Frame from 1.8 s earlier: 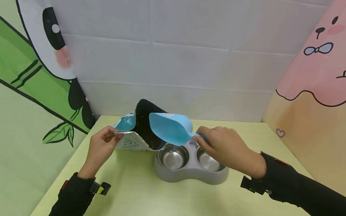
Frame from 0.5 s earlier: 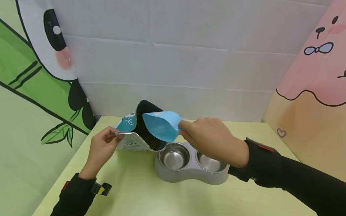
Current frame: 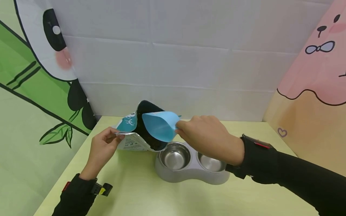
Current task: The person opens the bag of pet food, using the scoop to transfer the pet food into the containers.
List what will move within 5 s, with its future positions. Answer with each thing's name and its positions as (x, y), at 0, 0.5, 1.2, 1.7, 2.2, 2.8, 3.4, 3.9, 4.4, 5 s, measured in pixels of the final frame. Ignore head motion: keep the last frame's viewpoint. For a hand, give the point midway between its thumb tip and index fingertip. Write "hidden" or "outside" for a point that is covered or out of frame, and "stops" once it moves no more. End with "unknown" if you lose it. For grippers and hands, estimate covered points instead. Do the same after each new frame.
blue plastic scoop: (163, 126) (161, 125) (154, 133) (154, 135) (155, 139) (154, 140) (153, 140) (152, 140) (150, 142) (147, 142)
right hand: (180, 133) (176, 133) (166, 134) (162, 132) (155, 130) (153, 131) (152, 132) (149, 129) (146, 132) (142, 134)

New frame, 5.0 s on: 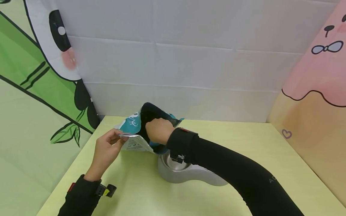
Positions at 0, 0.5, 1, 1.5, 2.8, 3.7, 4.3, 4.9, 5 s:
blue plastic scoop: (154, 143) (154, 141) (153, 139) (154, 138) (153, 136) (151, 132) (152, 131) (154, 132) (155, 132)
right hand: (149, 135) (151, 132) (150, 134) (152, 135) (153, 135) (151, 130) (156, 130) (161, 132) (163, 133)

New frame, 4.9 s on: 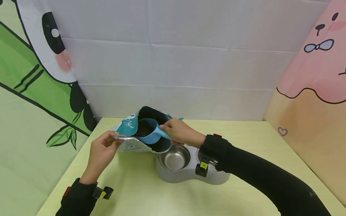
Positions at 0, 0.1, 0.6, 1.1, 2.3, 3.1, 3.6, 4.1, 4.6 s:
blue plastic scoop: (151, 132) (152, 132) (154, 132) (156, 129) (158, 129) (161, 126) (163, 125) (165, 127) (173, 126)
right hand: (158, 133) (159, 133) (163, 134) (165, 131) (169, 131) (175, 128) (178, 128) (183, 130) (191, 129)

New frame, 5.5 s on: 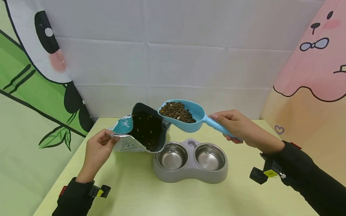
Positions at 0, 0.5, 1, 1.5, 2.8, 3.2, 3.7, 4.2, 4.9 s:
blue plastic scoop: (188, 116) (202, 113) (213, 122) (222, 132) (229, 154) (229, 155) (230, 155) (231, 154) (233, 152)
right hand: (205, 118) (217, 117) (226, 128) (233, 136) (239, 152) (238, 151) (237, 152) (238, 151) (241, 149)

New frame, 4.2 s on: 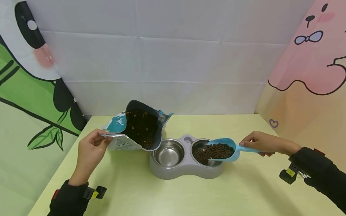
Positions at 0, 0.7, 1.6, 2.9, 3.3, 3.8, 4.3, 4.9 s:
blue plastic scoop: (228, 150) (230, 147) (232, 146) (231, 142) (230, 141) (229, 139) (229, 135) (219, 130)
right hand: (235, 147) (238, 144) (240, 142) (236, 139) (235, 137) (235, 136) (236, 132) (233, 128)

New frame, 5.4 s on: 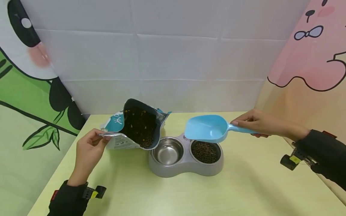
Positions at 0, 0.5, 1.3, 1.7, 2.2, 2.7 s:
blue plastic scoop: (211, 129) (205, 126) (185, 123) (174, 124) (162, 123) (153, 123)
right hand: (228, 126) (222, 127) (204, 125) (193, 126) (177, 124) (164, 123)

